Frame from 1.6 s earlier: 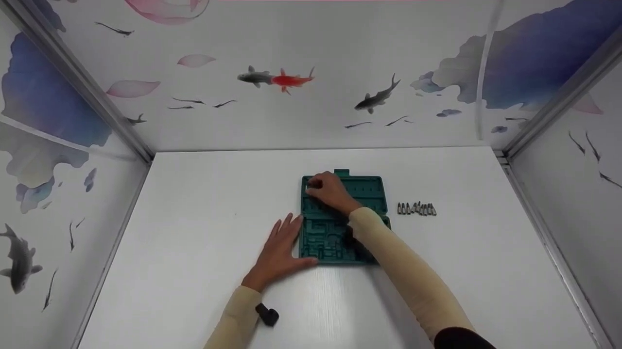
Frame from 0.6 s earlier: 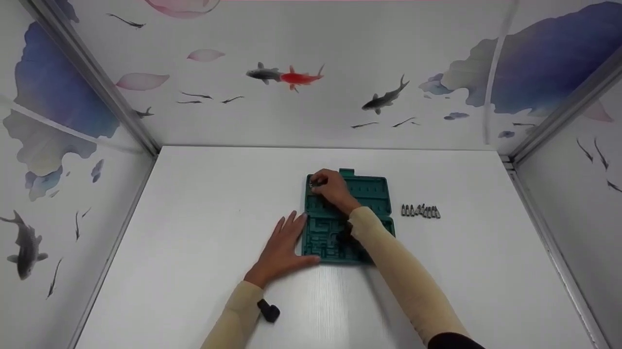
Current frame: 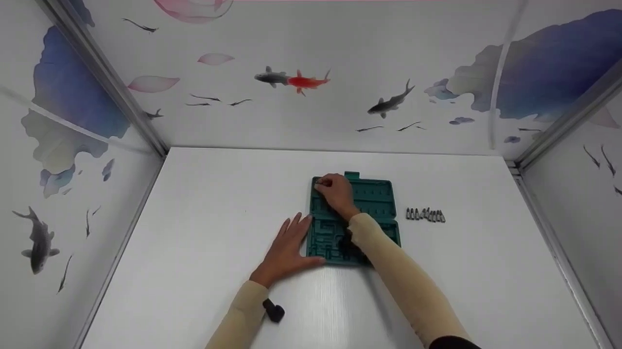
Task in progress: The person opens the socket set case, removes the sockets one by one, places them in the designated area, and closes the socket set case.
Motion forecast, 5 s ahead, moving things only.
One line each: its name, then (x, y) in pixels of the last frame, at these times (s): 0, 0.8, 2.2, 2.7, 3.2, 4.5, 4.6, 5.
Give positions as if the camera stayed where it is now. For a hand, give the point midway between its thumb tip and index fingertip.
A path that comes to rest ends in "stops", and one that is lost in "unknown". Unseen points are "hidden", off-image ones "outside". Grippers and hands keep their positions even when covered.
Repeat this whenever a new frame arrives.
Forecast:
small metal bit socket: (318, 181) (371, 188) (444, 213) (452, 215) (448, 216) hidden hidden hidden
right hand: (322, 185) (374, 189) (446, 213) (454, 217) (452, 217) (415, 198) (409, 197) (396, 194)

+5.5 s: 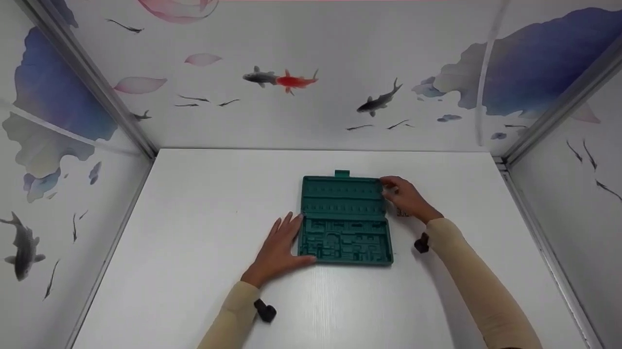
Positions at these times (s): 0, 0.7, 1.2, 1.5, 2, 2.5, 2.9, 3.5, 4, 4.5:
green plastic socket set case: (345, 219) (345, 219) (345, 217) (345, 216) (345, 217) (345, 221) (345, 224) (345, 229) (346, 234) (346, 237)
right hand: (386, 187) (390, 185) (389, 180) (393, 178) (395, 180) (397, 187) (400, 190) (399, 202) (399, 212) (399, 218)

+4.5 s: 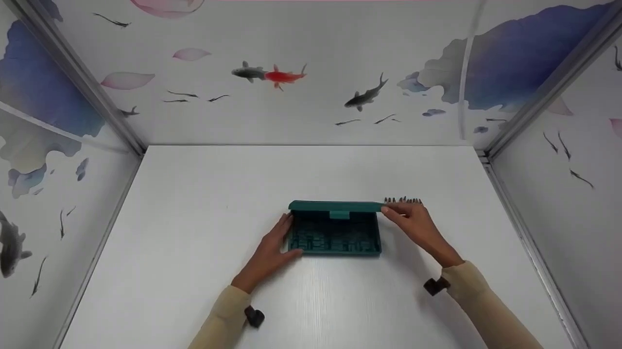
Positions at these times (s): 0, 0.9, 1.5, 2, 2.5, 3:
left hand: (302, 232) (298, 217) (301, 229) stops
right hand: (387, 209) (385, 220) (381, 233) (379, 235) (347, 242) (340, 239)

